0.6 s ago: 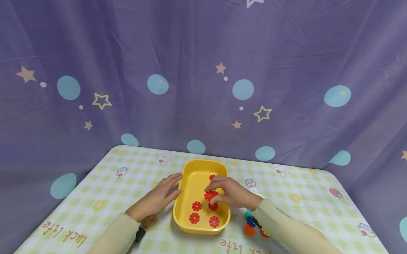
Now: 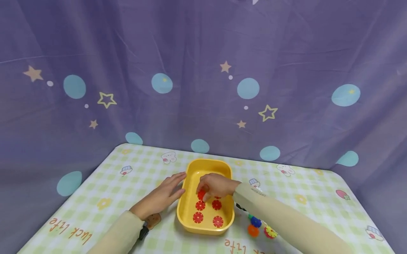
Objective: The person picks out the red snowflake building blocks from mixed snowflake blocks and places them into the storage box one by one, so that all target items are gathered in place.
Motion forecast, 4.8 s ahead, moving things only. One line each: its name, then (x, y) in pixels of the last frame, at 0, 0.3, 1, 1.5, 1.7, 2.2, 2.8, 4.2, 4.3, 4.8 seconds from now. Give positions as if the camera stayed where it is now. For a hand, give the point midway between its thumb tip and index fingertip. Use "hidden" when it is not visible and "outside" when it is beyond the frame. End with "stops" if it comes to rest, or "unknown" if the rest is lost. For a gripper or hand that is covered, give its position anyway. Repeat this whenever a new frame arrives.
red snowflake block: (289, 235) (289, 235) (289, 235) (288, 234) (289, 233) (290, 232) (258, 198) (203, 185) stops
right hand: (195, 197) (195, 196) (267, 220) (281, 236) (282, 234) (282, 236) (252, 202) (197, 187) (197, 183) (255, 197)

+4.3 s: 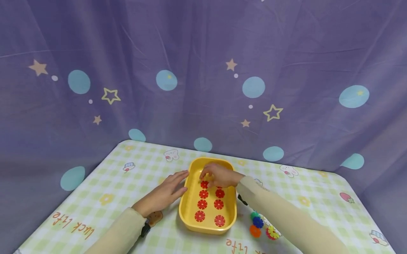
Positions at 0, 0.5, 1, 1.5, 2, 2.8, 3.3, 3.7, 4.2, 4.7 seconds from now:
red snowflake block: (279, 216) (279, 216) (279, 215) (281, 212) (284, 210) (285, 205) (285, 205) (286, 207) (268, 195) (214, 177)
right hand: (200, 182) (258, 198) (271, 216) (272, 216) (276, 208) (274, 208) (276, 207) (278, 209) (259, 197) (207, 180)

